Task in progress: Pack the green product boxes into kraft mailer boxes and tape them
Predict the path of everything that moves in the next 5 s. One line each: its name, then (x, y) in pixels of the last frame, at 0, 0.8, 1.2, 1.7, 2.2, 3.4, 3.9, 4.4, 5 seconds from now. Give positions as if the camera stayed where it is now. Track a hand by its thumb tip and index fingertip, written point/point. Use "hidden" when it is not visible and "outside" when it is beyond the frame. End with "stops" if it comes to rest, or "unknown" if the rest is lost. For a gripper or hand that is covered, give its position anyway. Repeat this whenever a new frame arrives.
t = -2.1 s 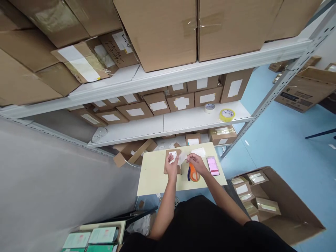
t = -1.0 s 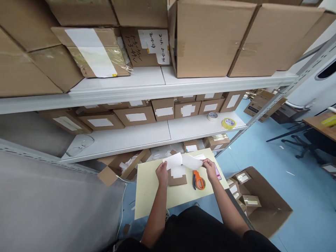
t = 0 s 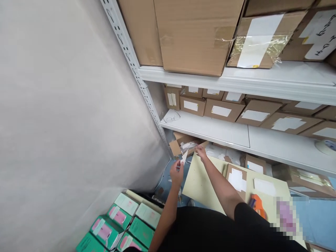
white shipping label: (184, 157) (230, 167) (238, 178) (232, 178) (230, 180) (222, 170) (258, 177) outside hidden
kraft mailer box: (236, 180) (236, 180) (236, 180) (236, 180) (236, 180) (216, 170) (241, 174) (289, 240) outside
left hand: (183, 163)/(182, 161) (225, 174)/(220, 171) (232, 181)/(226, 179) (224, 180)/(224, 179) (223, 183)/(221, 183) (220, 177)/(217, 172) (248, 185)/(244, 174) outside outside

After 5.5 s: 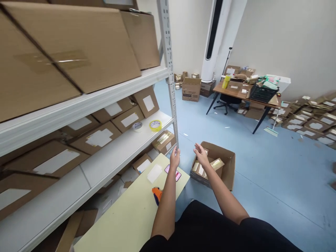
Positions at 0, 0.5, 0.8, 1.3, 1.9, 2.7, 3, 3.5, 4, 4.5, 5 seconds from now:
orange tape dispenser: (157, 195) (157, 195) (157, 195) (160, 198) (170, 193) (133, 208) (111, 226) (92, 238) (97, 222) (107, 219) (113, 212)
left hand: (179, 149)/(177, 146) (131, 189)/(131, 181) (119, 213)/(119, 204) (140, 217)/(138, 211) (148, 225)/(146, 220) (106, 221)/(109, 213) (84, 240)/(96, 226) outside outside/(80, 246) (93, 228)/(98, 228) (92, 220)/(100, 218)
right hand: (194, 149)/(195, 143) (146, 184)/(148, 173) (137, 199)/(138, 189) (159, 195)/(160, 194) (167, 203)/(167, 194) (132, 219)/(135, 206) (112, 238)/(117, 219) (101, 242)/(103, 229) (107, 223)/(105, 218) (113, 218)/(110, 218) (119, 218)/(117, 212)

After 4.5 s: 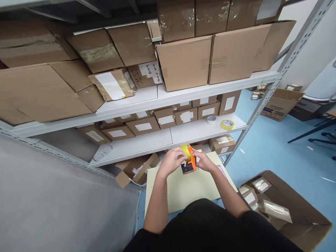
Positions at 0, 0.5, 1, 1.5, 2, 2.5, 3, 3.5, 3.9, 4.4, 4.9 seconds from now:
orange tape dispenser: (188, 159) (193, 158) (194, 157) (196, 156) (198, 153) (201, 153) (202, 153) (201, 144) (199, 136) (193, 130) (197, 126)
left hand: (186, 157)/(187, 159) (189, 152)/(190, 155) (188, 150)/(191, 149) (190, 151)/(192, 152) (193, 149)/(195, 150) (193, 149)/(195, 148) (189, 146)/(194, 142) (185, 148)/(185, 137) (185, 146)/(182, 134) (179, 151)/(174, 139) (175, 156)/(173, 149)
right hand: (191, 162)/(190, 161) (194, 164)/(194, 160) (194, 167)/(194, 155) (196, 162)/(195, 155) (197, 161)/(196, 153) (198, 160)/(197, 153) (198, 161)/(198, 154) (201, 148)/(202, 143) (199, 139)/(200, 134) (195, 132)/(193, 127) (189, 137)/(187, 132)

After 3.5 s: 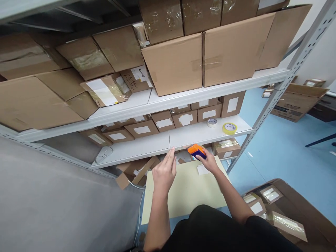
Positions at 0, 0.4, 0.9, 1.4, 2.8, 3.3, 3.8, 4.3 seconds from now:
orange tape dispenser: (197, 151) (196, 142) (192, 134) (195, 133) stops
left hand: (175, 159)/(174, 147) (175, 157)/(171, 143) (169, 161)/(164, 148) (167, 164)/(166, 157) outside outside outside outside
right hand: (197, 156)/(199, 150) (197, 145)/(199, 139) (194, 137)/(192, 131) (186, 143)/(184, 138) outside outside outside unknown

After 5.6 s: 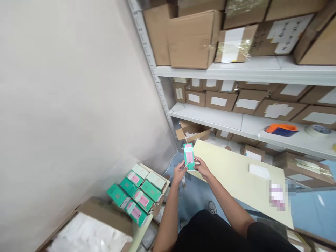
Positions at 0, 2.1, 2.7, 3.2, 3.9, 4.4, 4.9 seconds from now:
green product box: (189, 156) (229, 162) (226, 163) (225, 161) stops
left hand: (189, 168)/(187, 161) (227, 161)/(234, 162) (223, 163)/(228, 157) (223, 152)/(222, 145) (221, 158)/(226, 155) (223, 164)/(227, 156) (222, 164)/(227, 156)
right hand: (194, 168)/(193, 157) (226, 169)/(228, 164) (224, 165)/(226, 161) (224, 165)/(226, 160) (227, 161)/(229, 159) (226, 162)/(226, 159) (221, 164)/(225, 158)

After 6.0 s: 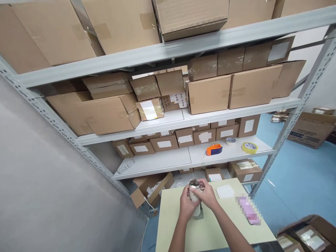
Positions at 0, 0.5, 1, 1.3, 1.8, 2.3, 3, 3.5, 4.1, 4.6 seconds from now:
green product box: (198, 213) (198, 213) (198, 213) (198, 213) (198, 213) (200, 207) stops
white bottle: (195, 196) (199, 192) (202, 187) (202, 185) (201, 187) (194, 190) (195, 193) (198, 203) hidden hidden
left hand: (200, 197)/(191, 183) (202, 187)/(185, 174) (205, 182)/(186, 167) (204, 179)/(186, 166) (203, 181)/(187, 167) (194, 180)/(187, 173) (197, 193)/(192, 181) (202, 204)/(195, 196) (199, 208)/(195, 199) (197, 211)/(197, 203)
right hand: (193, 189)/(195, 182) (200, 209)/(202, 179) (205, 204)/(209, 175) (205, 203)/(210, 174) (204, 203)/(207, 176) (204, 209)/(201, 188) (205, 202)/(205, 207) (203, 204)/(203, 207) (203, 211)/(201, 203) (201, 210)/(201, 200)

